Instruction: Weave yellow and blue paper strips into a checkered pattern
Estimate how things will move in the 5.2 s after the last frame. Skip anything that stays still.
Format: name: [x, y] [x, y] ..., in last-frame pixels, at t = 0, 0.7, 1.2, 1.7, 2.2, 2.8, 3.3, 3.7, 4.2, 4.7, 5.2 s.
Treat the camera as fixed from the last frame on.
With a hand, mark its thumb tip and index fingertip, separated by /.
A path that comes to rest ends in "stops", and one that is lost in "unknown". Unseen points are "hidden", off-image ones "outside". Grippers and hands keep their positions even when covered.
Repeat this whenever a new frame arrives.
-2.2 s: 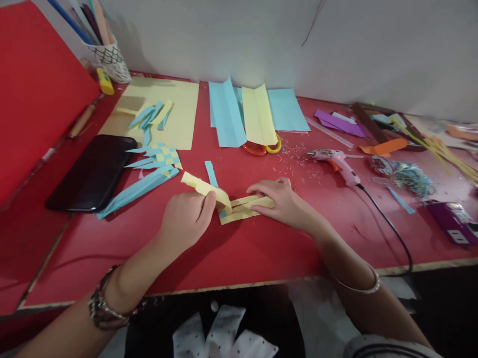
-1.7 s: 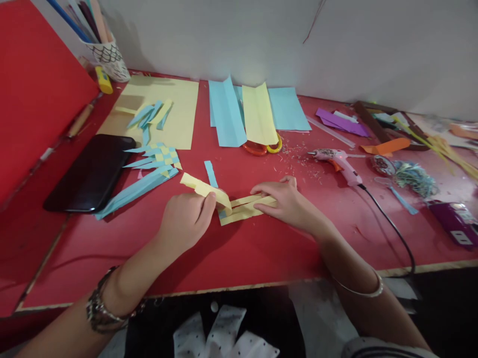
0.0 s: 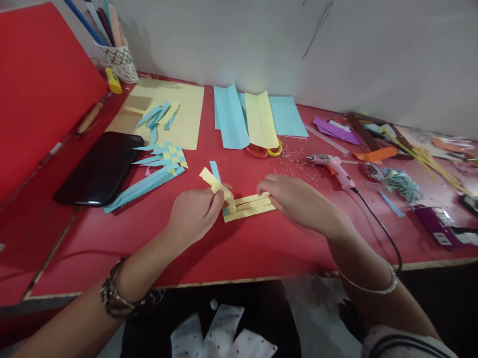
yellow paper strips: [239, 206] [235, 204] [233, 205] [244, 208] [246, 207] [244, 209] [237, 201] [230, 200] [229, 202] [234, 205] [231, 205]
left hand: [218, 192]/[214, 213] [221, 197]/[212, 215] [224, 203]/[222, 202] [219, 192]/[225, 190] [220, 192]/[225, 191] [222, 193]/[226, 193] [225, 192]/[229, 195] [224, 194]/[228, 197] [224, 195]/[224, 204] [224, 194]/[229, 199] [221, 193]/[220, 204]
right hand: [271, 195]/[262, 201] [236, 194]/[228, 183] [231, 197]/[218, 193] [275, 209]/[272, 210] [280, 197]/[268, 198] [246, 217]/[238, 215] [234, 215]/[237, 216] [231, 216]/[230, 208] [230, 220]/[239, 211] [222, 167]/[224, 172] [171, 173]/[165, 170]

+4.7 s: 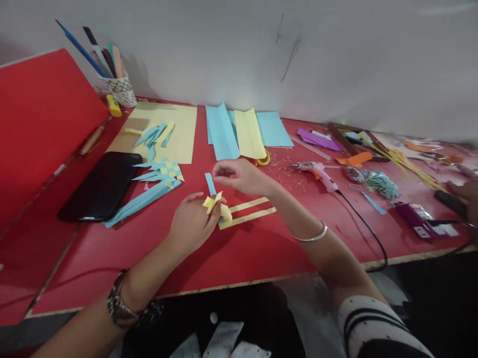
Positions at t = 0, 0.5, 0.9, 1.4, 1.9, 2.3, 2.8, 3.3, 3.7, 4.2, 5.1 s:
yellow paper strips: [228, 213] [225, 213] [227, 212] [229, 212] [226, 210] [225, 211] [248, 210] [244, 210] [242, 213] [241, 213] [249, 212]
blue paper strip: hidden [141, 201] [155, 186] [246, 138] [234, 211] [239, 227] [240, 231] [238, 228] stops
left hand: [218, 203]/[223, 207] [215, 201]/[215, 213] [216, 201]/[213, 216] [217, 201]/[220, 211] [218, 201]/[223, 211] [222, 204]/[224, 211] [229, 215]/[227, 211] [231, 222]/[228, 214] [235, 224]/[229, 214] stops
right hand: [215, 178]/[217, 183] [168, 187]/[162, 184] [169, 157]/[178, 159] [239, 147]/[242, 159] [249, 224]/[241, 226] [246, 234]/[245, 240] [248, 237]/[243, 242] [259, 218]/[248, 218] [250, 215]/[247, 212] [253, 210]/[253, 215] [259, 204]/[265, 211]

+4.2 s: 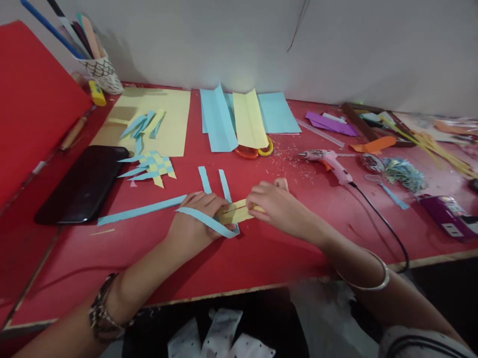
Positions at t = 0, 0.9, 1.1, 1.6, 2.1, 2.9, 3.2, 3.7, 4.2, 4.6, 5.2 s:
yellow paper strips: [238, 211] [248, 210] [248, 209] [235, 208] [238, 210] [232, 208] [231, 209] [230, 212] [230, 214] [229, 215] [226, 210]
blue paper strip: [235, 230] [235, 230] [235, 230] [235, 230] [235, 230] [230, 231] [224, 217] [224, 213] [231, 202] [229, 205] [233, 202]
left hand: [232, 223]/[225, 212] [234, 222]/[226, 212] [233, 222]/[224, 214] [228, 213]/[226, 208] [220, 211]/[220, 215] [218, 211]/[218, 216] [220, 209]/[215, 219] [222, 208]/[212, 221] [218, 207]/[217, 216] [225, 218]/[223, 217] [222, 208]/[219, 219]
right hand: [252, 208]/[252, 213] [258, 201]/[265, 209] [255, 198]/[266, 204] [220, 208]/[218, 206] [245, 218]/[244, 217] [236, 236]/[229, 232] [232, 228]/[236, 232] [233, 221]/[238, 227] [237, 223]/[240, 224] [240, 218]/[239, 222] [238, 218]/[239, 222]

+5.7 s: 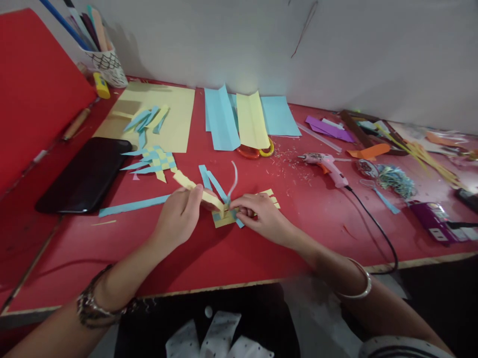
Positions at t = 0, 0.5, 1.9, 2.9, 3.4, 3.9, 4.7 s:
yellow paper strips: [224, 210] [238, 206] [240, 208] [240, 207] [241, 206] [242, 207] [245, 209]
blue paper strip: [227, 200] [226, 199] [226, 190] [224, 191] stops
left hand: [202, 188]/[209, 214] [221, 206]/[222, 210] [221, 224]/[220, 219] [218, 226]/[218, 221] [217, 225]/[216, 225] [214, 222]/[215, 226] [214, 223]/[221, 220]
right hand: [239, 213]/[231, 214] [241, 219]/[233, 214] [241, 216]/[232, 213] [235, 220]/[230, 215] [233, 221]/[227, 217] stops

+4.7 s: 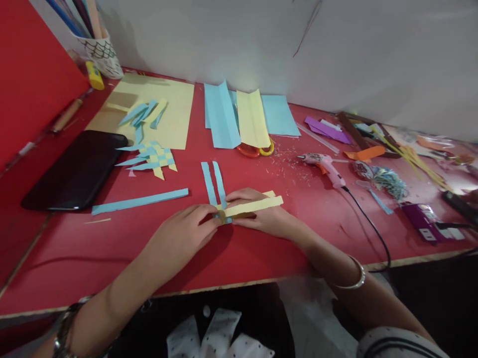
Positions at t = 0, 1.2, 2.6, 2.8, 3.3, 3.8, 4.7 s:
left hand: [214, 222]/[221, 219] [211, 222]/[220, 219] [202, 224]/[227, 221] stops
right hand: [231, 221]/[225, 213] [232, 221]/[223, 216] [230, 193]/[215, 196] [227, 193]/[219, 196] [226, 191]/[231, 193] [230, 181]/[231, 183] [236, 165]/[237, 163]

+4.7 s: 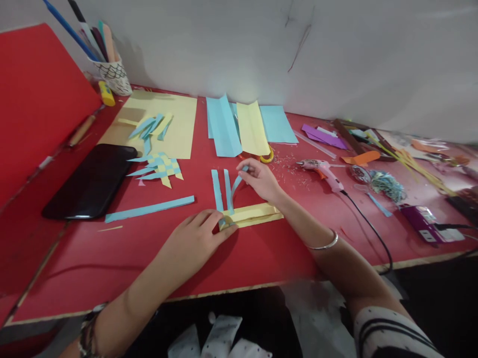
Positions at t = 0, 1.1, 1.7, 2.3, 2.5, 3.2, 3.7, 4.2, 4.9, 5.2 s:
yellow paper strips: [249, 215] [248, 217] [249, 219] [239, 218] [238, 218] [237, 218] [239, 215] [239, 217] [244, 216] [245, 215]
left hand: [209, 230]/[231, 227] [208, 230]/[232, 227] [215, 230]/[223, 227] [214, 228]/[221, 227] [215, 227]/[220, 227] [214, 225]/[216, 223] [216, 226]/[218, 219] [217, 225]/[223, 219] stops
right hand: [238, 172]/[239, 171] [234, 205]/[222, 194] [236, 209]/[229, 203] [238, 224]/[231, 220] [236, 224]/[228, 220] [234, 229]/[229, 216] [233, 226]/[229, 211] [231, 211]/[221, 199] [222, 191]/[216, 173] [227, 185]/[225, 173]

